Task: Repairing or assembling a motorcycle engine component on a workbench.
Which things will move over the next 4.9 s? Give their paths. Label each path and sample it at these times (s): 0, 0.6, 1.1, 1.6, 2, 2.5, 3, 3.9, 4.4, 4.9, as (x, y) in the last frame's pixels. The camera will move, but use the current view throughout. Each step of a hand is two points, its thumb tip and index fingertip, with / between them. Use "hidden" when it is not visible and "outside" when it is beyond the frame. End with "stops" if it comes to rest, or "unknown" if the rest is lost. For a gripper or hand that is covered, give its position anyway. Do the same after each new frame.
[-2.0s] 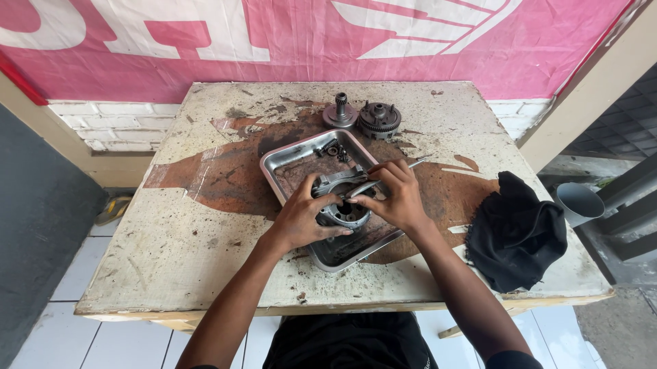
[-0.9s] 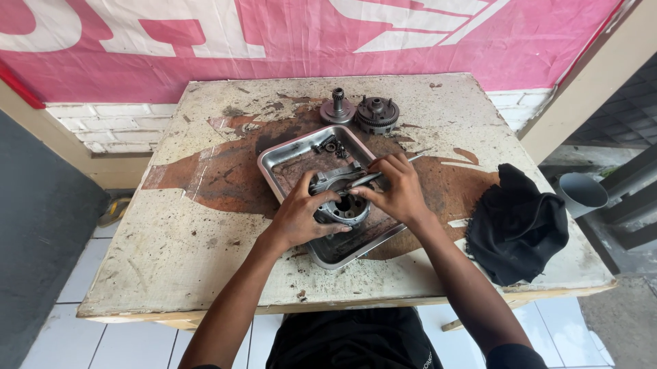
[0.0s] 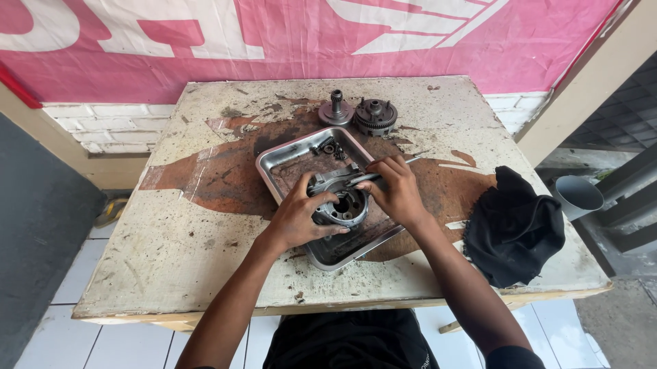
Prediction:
right hand: (357, 183)/(368, 174) (353, 184)/(367, 175) (357, 183)/(370, 175) (360, 180)/(371, 173) (366, 178)/(378, 171) (369, 178)/(381, 170) (367, 180)/(380, 171) (351, 188)/(366, 177) stops

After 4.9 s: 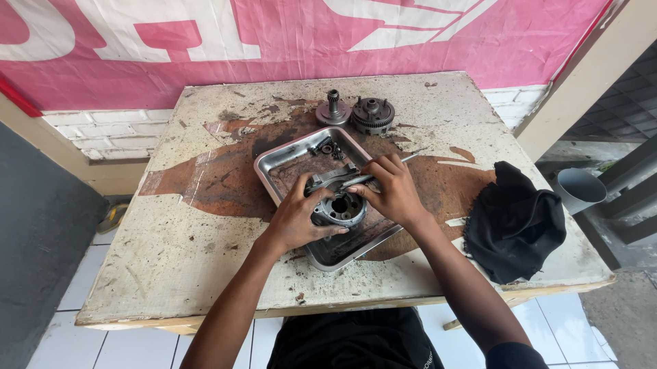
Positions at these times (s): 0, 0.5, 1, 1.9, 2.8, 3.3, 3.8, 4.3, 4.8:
right hand: (349, 188)/(363, 177) (346, 190)/(360, 177) (346, 190)/(360, 177) (363, 178)/(374, 171) (360, 178)/(372, 169) (359, 179)/(372, 171) (358, 181)/(371, 171) (354, 184)/(367, 173) (350, 189)/(364, 174)

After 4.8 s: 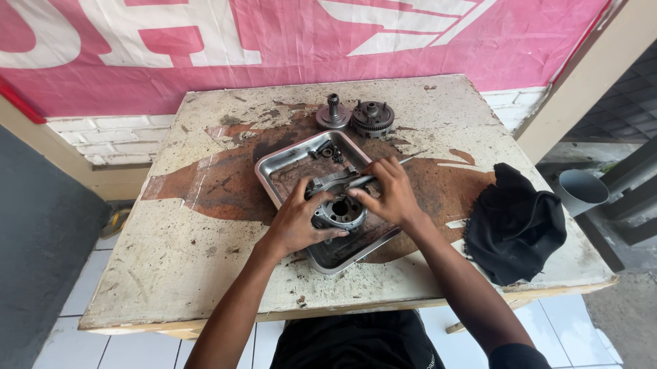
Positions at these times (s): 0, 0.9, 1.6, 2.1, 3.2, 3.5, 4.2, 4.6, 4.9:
right hand: (350, 192)/(364, 177) (354, 186)/(357, 182) (363, 176)/(364, 177) (350, 198)/(353, 182) (350, 192)/(357, 181) (362, 178)/(369, 171) (356, 185)/(362, 177) (362, 180)/(369, 172) (350, 191)/(357, 180)

